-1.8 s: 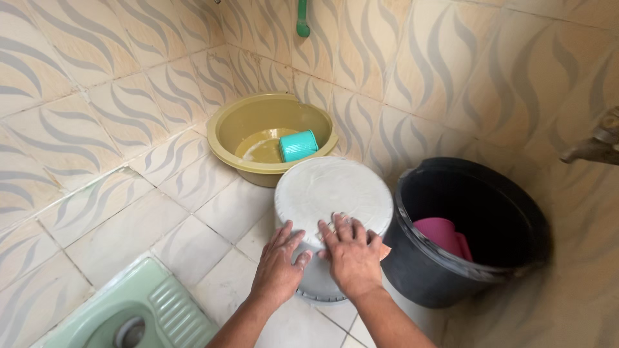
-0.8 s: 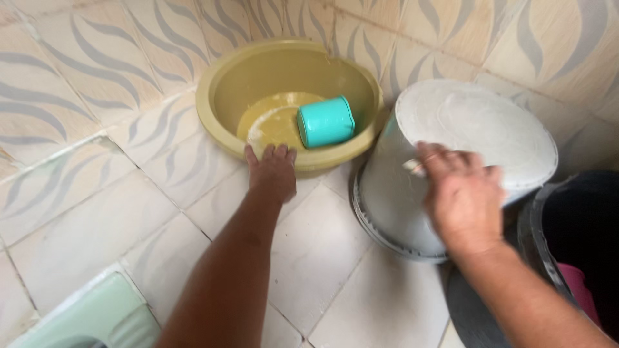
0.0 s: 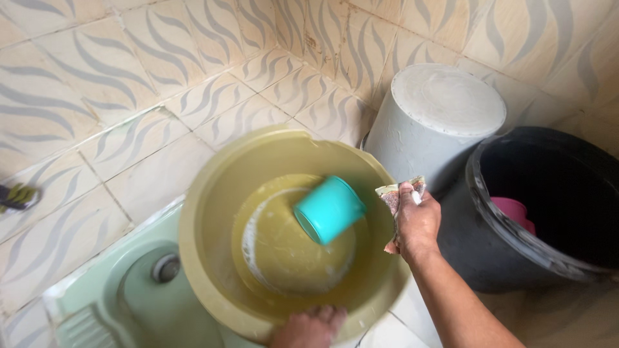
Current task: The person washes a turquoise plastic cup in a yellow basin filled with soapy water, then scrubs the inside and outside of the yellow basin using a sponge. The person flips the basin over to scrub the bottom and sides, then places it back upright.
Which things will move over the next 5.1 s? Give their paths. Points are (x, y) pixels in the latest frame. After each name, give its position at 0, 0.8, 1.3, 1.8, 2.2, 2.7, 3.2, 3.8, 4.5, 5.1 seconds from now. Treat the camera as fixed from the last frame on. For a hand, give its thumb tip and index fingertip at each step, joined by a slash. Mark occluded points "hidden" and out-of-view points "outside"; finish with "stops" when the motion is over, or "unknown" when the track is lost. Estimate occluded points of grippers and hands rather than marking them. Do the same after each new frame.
yellow plastic basin: (295, 235) (332, 272) stops
turquoise plastic cup: (329, 210) (350, 310) (346, 252) (381, 305) (389, 272) (331, 258) (368, 240) (341, 264) (300, 257) (297, 253)
soapy scrubbing sponge: (399, 201) (375, 256) (424, 174) (403, 194) (381, 216) (345, 251) (369, 296) (385, 325) (321, 280) (317, 257)
left hand: (326, 332)/(338, 308) (319, 271)/(308, 271) (317, 235)/(315, 234) (333, 259)/(323, 257) (444, 340)/(322, 223) (287, 258)/(340, 235) (410, 287)/(281, 189) (381, 289)/(339, 219) (316, 241)/(317, 224) (307, 234)/(300, 213)
right hand: (405, 183)/(397, 194) (369, 261)/(368, 255) (413, 177)/(417, 157) (417, 246)/(368, 250) (458, 248)/(401, 236) (327, 340)/(358, 224) (416, 259)/(430, 202) (382, 253)/(360, 260) (329, 258)/(323, 248) (321, 250)/(329, 241)

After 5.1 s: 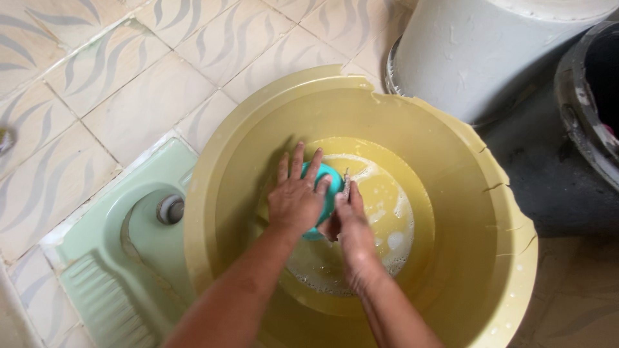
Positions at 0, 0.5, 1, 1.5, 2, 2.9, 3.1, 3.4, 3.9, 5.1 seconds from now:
turquoise plastic cup: (314, 200) (317, 200) (314, 197) (322, 192) (322, 193) (322, 193) (320, 188) (317, 184) (326, 185) (325, 188)
soapy scrubbing sponge: (339, 205) (335, 232) (337, 153) (324, 161) (344, 176) (323, 144) (347, 165) (331, 143) (360, 192) (351, 216)
left hand: (327, 178)/(317, 151) (323, 177)/(307, 153) (322, 177)/(309, 151) (316, 176)/(309, 151) (311, 176)/(305, 152) (310, 175)/(303, 153) (310, 178)/(302, 150) (308, 169)/(301, 146) (312, 168)/(304, 144) (308, 185)/(302, 162)
right hand: (345, 197)/(354, 185) (372, 184)/(333, 183) (308, 195)/(330, 158) (338, 170)/(322, 160) (352, 176)/(350, 161) (346, 205)/(317, 149) (346, 228)/(323, 173) (327, 173)/(329, 148) (364, 185)/(357, 184) (352, 200)/(344, 192)

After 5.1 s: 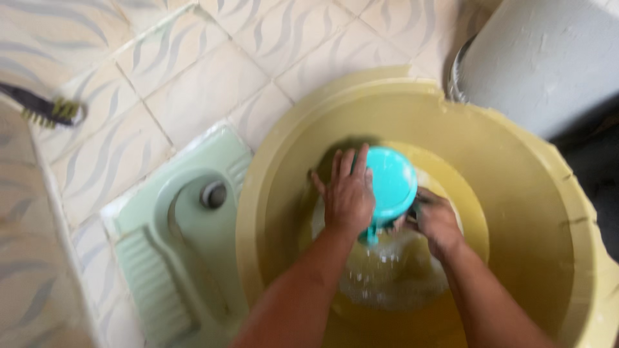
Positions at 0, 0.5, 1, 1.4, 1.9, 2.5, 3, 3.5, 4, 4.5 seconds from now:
turquoise plastic cup: (384, 186) (385, 184) (389, 208) (388, 207) (388, 215) (383, 194) (387, 191) (384, 185) stops
soapy scrubbing sponge: (406, 217) (414, 205) (419, 203) (412, 218) (415, 191) (407, 171) (398, 239) (426, 209) (384, 238) hidden
left hand: (367, 181)/(362, 157) (371, 183)/(347, 161) (414, 239)/(397, 157) (401, 248)/(398, 159) (402, 255)/(390, 167) (416, 223)/(372, 148) (405, 233)/(378, 146) (400, 231)/(373, 145) (404, 225)/(371, 144) (389, 170)/(343, 155)
right hand: (410, 202)/(400, 192) (419, 190)/(408, 174) (426, 190)/(419, 181) (426, 226)/(423, 209) (427, 233)/(405, 206) (427, 205)/(407, 190) (406, 238)/(407, 226) (422, 197)/(433, 196) (396, 229)/(389, 226) (434, 180)/(420, 176)

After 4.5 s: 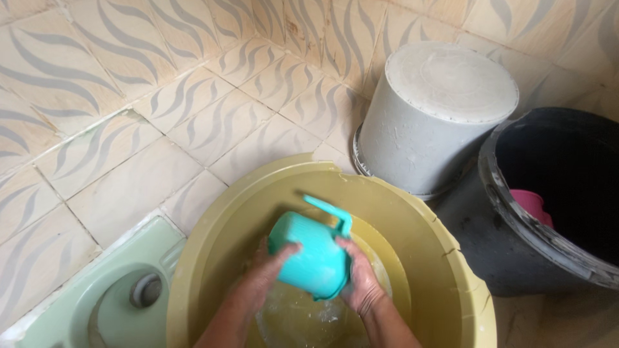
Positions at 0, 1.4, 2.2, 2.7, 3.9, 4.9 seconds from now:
yellow plastic basin: (331, 271) (331, 271) (331, 271) (331, 271) (325, 264) (327, 254)
turquoise plastic cup: (311, 253) (423, 161) (485, 71) (502, 68) (486, 81) (486, 81)
soapy scrubbing sponge: hidden (484, 193) (481, 47) (493, 48) (343, 244) (337, 327)
left hand: (299, 246)/(268, 237) (365, 150)/(330, 147) (361, 235)/(343, 190) (344, 261)/(325, 215) (211, 291)/(222, 246) (220, 285)/(228, 242)
right hand: (337, 248)/(329, 245) (447, 240)/(415, 219) (497, 49)/(507, 50) (503, 48)/(520, 53) (356, 264)/(339, 242) (298, 341)/(286, 305)

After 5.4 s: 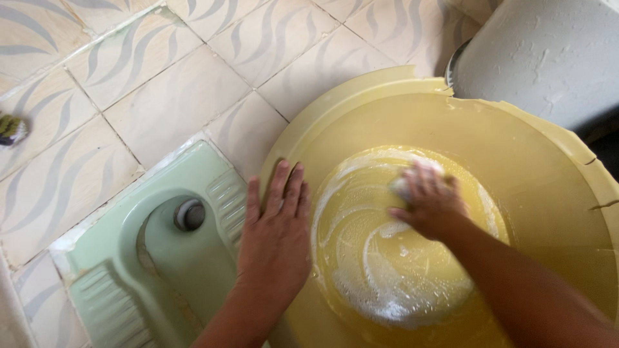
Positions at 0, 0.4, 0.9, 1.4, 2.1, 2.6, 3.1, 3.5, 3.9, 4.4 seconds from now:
yellow plastic basin: (430, 222) (427, 216) (433, 212) (418, 203) (418, 216) (429, 226) (404, 191) (444, 214) (466, 168) (480, 198)
soapy scrubbing sponge: (414, 182) (336, 271) (439, 235) (353, 155) (329, 342) (488, 245) (348, 271) (496, 213) (308, 213) (462, 299)
left hand: (295, 227)/(301, 176) (312, 223)/(315, 170) (322, 221)/(311, 164) (320, 213)/(312, 164) (270, 259)/(237, 203) (393, 118)/(410, 113) (332, 220)/(237, 159) (310, 196)/(321, 157) (303, 252)/(290, 245) (304, 266)/(292, 249)
right hand: (389, 211)/(402, 171) (332, 298)/(320, 258) (423, 245)/(430, 207) (344, 186)/(341, 155) outside/(324, 337) (493, 284)/(467, 245) (338, 299)/(345, 266) (486, 253)/(482, 211) (307, 254)/(318, 219) (453, 332)/(458, 290)

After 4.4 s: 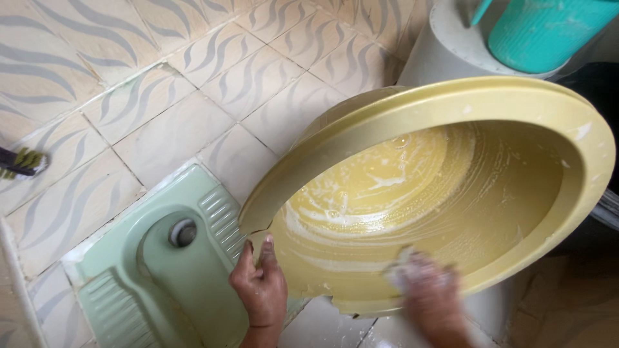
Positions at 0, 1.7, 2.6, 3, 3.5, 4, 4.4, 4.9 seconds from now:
yellow plastic basin: (416, 193) (418, 183) (388, 175) (384, 205) (398, 257) (349, 216) (351, 203) (345, 193)
soapy scrubbing sponge: (404, 271) (356, 221) (295, 248) (327, 281) (421, 293) (425, 287) (464, 238) (421, 247)
left hand: (271, 243)/(263, 234) (286, 221)/(270, 216) (279, 217)/(260, 199) (318, 250)/(302, 208) (346, 301)/(338, 272) (335, 311)/(337, 278) (350, 333)/(340, 288) (377, 309)/(382, 281)
right hand: (401, 298)/(401, 264) (342, 240)/(355, 212) (294, 294)/(303, 240) (332, 310)/(314, 281) (443, 347)/(404, 295) (399, 306)/(386, 285) (451, 290)/(438, 240) (423, 250)/(432, 244)

